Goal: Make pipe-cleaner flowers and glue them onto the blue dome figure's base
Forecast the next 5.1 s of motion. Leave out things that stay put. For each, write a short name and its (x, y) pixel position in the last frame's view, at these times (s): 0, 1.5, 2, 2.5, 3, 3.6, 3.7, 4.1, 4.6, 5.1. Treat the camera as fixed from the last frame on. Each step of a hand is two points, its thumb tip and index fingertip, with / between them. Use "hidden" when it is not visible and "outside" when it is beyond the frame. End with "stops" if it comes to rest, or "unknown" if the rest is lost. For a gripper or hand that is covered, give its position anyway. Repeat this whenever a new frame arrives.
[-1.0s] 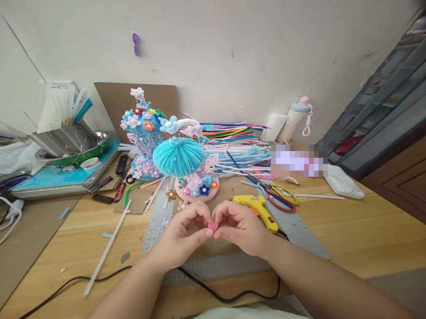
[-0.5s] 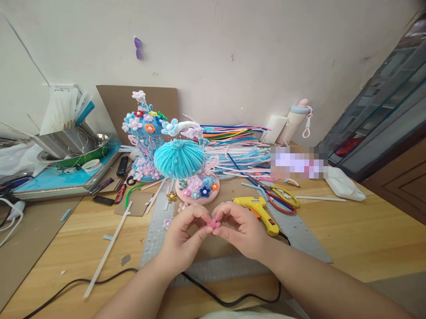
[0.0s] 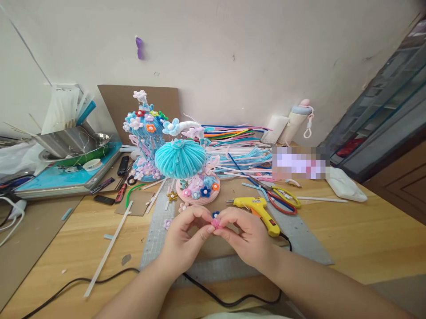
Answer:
small pink pipe-cleaner flower: (216, 223) (215, 216) (218, 213) (212, 214) (211, 219) (215, 227) (216, 228) (209, 219) stops
left hand: (213, 227)/(213, 224) (212, 223)/(213, 219) (217, 229)/(223, 227) (212, 215)/(212, 215) (215, 218)/(214, 220) (216, 223)/(213, 224) (219, 227)/(215, 227) (211, 220)/(210, 225) (212, 213)/(209, 218) (213, 214)/(209, 215)
right hand: (217, 232)/(217, 231) (219, 222)/(215, 218) (223, 217)/(219, 217) (218, 220)/(213, 220) (217, 223)/(214, 227) (216, 225)/(217, 223) (215, 226)/(217, 222) (211, 217)/(214, 218) (209, 214)/(212, 219) (211, 216)/(211, 224)

